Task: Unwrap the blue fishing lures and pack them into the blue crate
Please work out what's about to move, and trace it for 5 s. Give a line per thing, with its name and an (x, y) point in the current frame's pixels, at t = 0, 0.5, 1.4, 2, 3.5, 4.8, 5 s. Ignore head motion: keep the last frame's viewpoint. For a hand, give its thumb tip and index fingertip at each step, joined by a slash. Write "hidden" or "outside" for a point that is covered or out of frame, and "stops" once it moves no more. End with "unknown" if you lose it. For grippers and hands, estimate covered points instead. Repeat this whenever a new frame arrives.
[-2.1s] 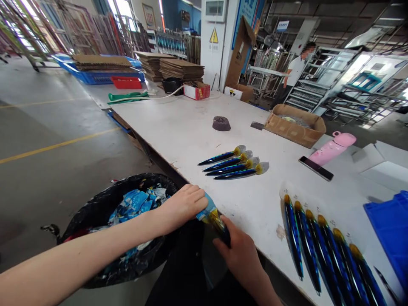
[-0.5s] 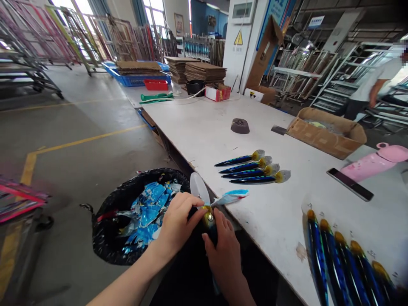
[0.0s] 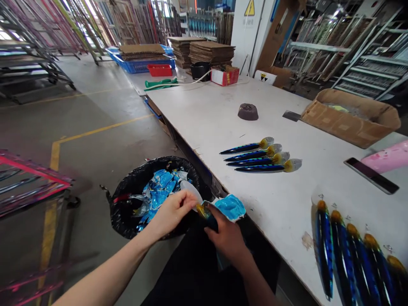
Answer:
blue fishing lure with yellow head: (214, 225) (216, 234) (212, 224) (217, 235) (264, 220) (306, 227) (306, 227)
light blue wrapping film: (229, 207) (216, 200) (206, 212) (198, 221) (172, 200) hidden hidden
left hand: (197, 200)/(196, 202) (202, 212)/(202, 216) (199, 193)/(203, 192) (206, 197)/(207, 203) (176, 195)/(175, 199) (183, 207)/(181, 209) (189, 203)/(188, 202)
right hand: (208, 228)/(206, 204) (213, 237)/(201, 217) (212, 204)/(205, 200) (215, 213)/(207, 207) (267, 210)/(276, 191) unknown

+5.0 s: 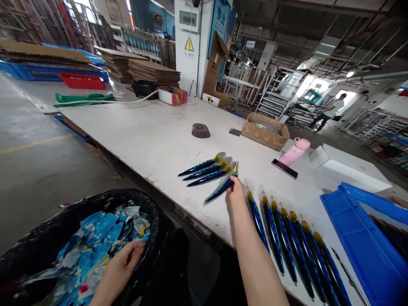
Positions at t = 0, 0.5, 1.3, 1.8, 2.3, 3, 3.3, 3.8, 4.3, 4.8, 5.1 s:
blue fishing lure with yellow head: (222, 187) (206, 246) (214, 265) (194, 281) (196, 243) (186, 254) (195, 256) (196, 271) (183, 289) (183, 268) (185, 275)
light blue wrapping film: hidden hidden (190, 233) (168, 247) (94, 249) hidden hidden hidden hidden hidden hidden
small scrap of wrapping film: hidden hidden hidden hidden hidden hidden hidden (179, 235) (166, 251) (180, 233) (180, 236)
left hand: (146, 248)/(145, 247) (187, 244)/(195, 212) (187, 243)/(180, 254) (169, 259)/(155, 284) (123, 255)/(116, 250) (176, 225)/(175, 233) (169, 237)/(167, 244) (173, 250)/(178, 256) (174, 244)/(169, 249) (178, 238)/(184, 223) (178, 230)/(178, 239)
right hand: (233, 173)/(231, 173) (206, 250)/(199, 222) (212, 273)/(206, 244) (228, 261)/(204, 271) (198, 242)/(200, 218) (192, 251)/(189, 229) (195, 259)/(187, 233) (196, 271)/(181, 249) (193, 297)/(179, 269) (196, 246)/(188, 240) (194, 247)/(183, 249)

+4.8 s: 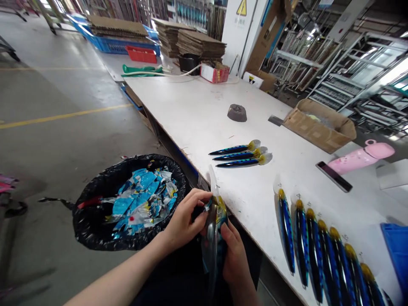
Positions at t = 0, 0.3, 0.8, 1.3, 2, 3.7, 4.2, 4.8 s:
blue fishing lure with yellow head: (216, 242) (215, 248) (219, 256) (224, 245) (223, 253) (240, 263) (258, 229) (272, 206)
small scrap of wrapping film: (208, 207) (207, 209) (208, 210) (208, 210) (204, 213) (194, 213) (157, 211) hidden
left hand: (205, 209)/(213, 199) (206, 203)/(205, 211) (205, 217)/(208, 221) (188, 202)/(193, 197) (212, 218)/(213, 213) (195, 205)/(197, 209) (165, 216)/(160, 221) (190, 189)/(191, 185)
right hand: (220, 223)/(212, 214) (219, 223)/(207, 220) (221, 228)/(204, 231) (223, 228)/(213, 219) (228, 231)/(216, 221) (248, 225)/(227, 225) (257, 214)/(268, 200) (271, 203)/(279, 190)

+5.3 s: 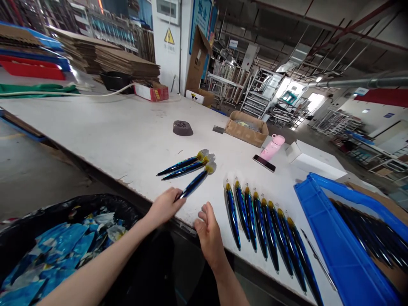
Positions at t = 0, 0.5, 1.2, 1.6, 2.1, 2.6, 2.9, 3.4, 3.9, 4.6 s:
blue fishing lure with yellow head: (194, 183) (191, 232) (189, 248) (197, 263) (194, 256) (190, 290) (184, 241) (170, 250) (170, 258) (176, 275)
light blue wrapping film: hidden hidden (169, 227) (161, 218) (147, 231) (152, 275) (180, 207) (186, 224) (166, 232) (153, 262)
left hand: (183, 198)/(181, 200) (166, 243)/(175, 217) (164, 228)/(162, 233) (164, 220)/(153, 238) (144, 213)/(147, 200) (154, 234)/(163, 244) (125, 233)/(131, 223) (149, 226)/(149, 231) (129, 246)/(136, 242) (148, 257)/(141, 266)
right hand: (198, 219)/(205, 203) (188, 242)/(190, 218) (192, 258)/(190, 236) (199, 247)/(184, 258) (196, 252)/(186, 252) (196, 258)/(170, 284) (182, 247)/(183, 228) (172, 256)/(173, 234) (174, 270)/(166, 245) (179, 282)/(157, 275)

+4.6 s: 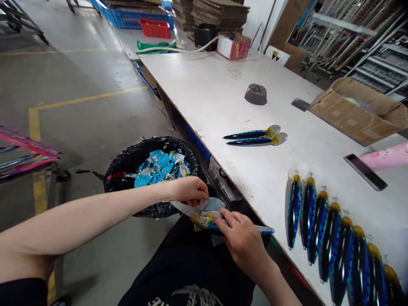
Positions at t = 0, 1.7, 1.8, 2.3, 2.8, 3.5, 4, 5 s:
blue fishing lure with yellow head: (226, 226) (283, 196) (285, 198) stops
blue fishing lure with yellow head: (253, 141) (253, 141) (253, 141) (262, 153) (242, 201) (235, 214) (236, 226) (224, 211)
light blue wrapping film: (212, 206) (182, 172) hidden hidden hidden hidden hidden hidden
light blue wrapping film: hidden hidden hidden (284, 141) (237, 159) (222, 186) (222, 181) (220, 178)
left hand: (210, 200)/(204, 203) (185, 175)/(185, 176) (205, 164)/(206, 161) (248, 162)/(240, 167) (221, 204)/(232, 187) (218, 182)/(218, 181) (220, 178)/(208, 188) (212, 181)/(209, 189)
right hand: (227, 232)/(212, 216) (279, 200)/(284, 188) (278, 204)/(284, 192) (263, 204)/(264, 189) (234, 213)/(242, 191) (231, 225)/(235, 204) (248, 231)/(225, 220) (222, 216)/(225, 197)

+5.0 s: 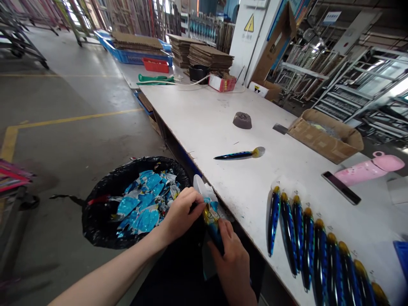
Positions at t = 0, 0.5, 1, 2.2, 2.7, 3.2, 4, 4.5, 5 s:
blue fishing lure with yellow head: (215, 234) (216, 239) (218, 245) (224, 256) (224, 259) (217, 253) (229, 238) (262, 209) (261, 201)
light blue wrapping film: (211, 200) (190, 228) (184, 235) (205, 236) (206, 232) (200, 223) (200, 224) hidden hidden
left hand: (203, 203)/(200, 211) (198, 213)/(209, 211) (197, 223)/(210, 226) (215, 221)/(220, 208) (218, 214)/(212, 220) (207, 217)/(194, 229) (194, 236)/(186, 246) unknown
right hand: (213, 241)/(216, 220) (216, 256)/(212, 225) (218, 262)/(213, 233) (234, 243)/(207, 260) (230, 245)/(213, 243) (228, 244)/(198, 254) (235, 232)/(216, 231) (257, 211)/(268, 199) (259, 206)/(265, 193)

